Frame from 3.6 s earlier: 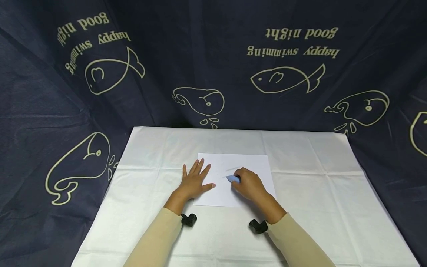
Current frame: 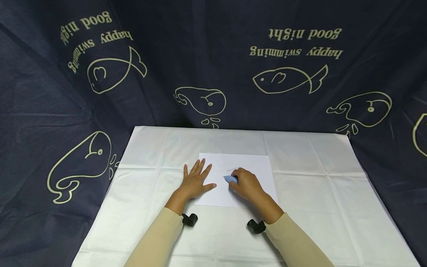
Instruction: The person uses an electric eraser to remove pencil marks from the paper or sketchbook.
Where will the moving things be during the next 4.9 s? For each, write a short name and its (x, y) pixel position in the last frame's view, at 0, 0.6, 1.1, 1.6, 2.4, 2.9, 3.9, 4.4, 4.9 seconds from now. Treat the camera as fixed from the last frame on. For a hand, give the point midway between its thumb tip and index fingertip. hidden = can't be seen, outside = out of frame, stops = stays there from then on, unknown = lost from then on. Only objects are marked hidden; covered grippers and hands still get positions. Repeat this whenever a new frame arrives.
light blue electric eraser: (232, 179) (233, 178) (233, 179) (234, 179) (233, 179) (232, 181) (233, 178) (234, 177) (244, 172)
right hand: (235, 181) (236, 181) (236, 182) (237, 182) (237, 182) (236, 183) (237, 181) (239, 180) (248, 173)

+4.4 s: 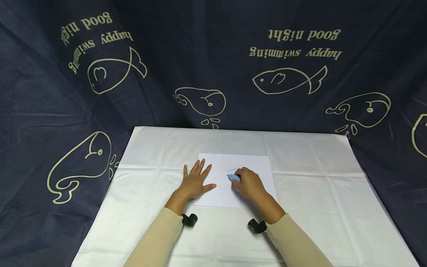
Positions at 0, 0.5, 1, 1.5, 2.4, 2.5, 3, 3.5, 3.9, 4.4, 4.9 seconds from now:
light blue electric eraser: (234, 177) (243, 172) (250, 170) (250, 171) stops
right hand: (238, 180) (248, 173) (255, 173) (254, 173) stops

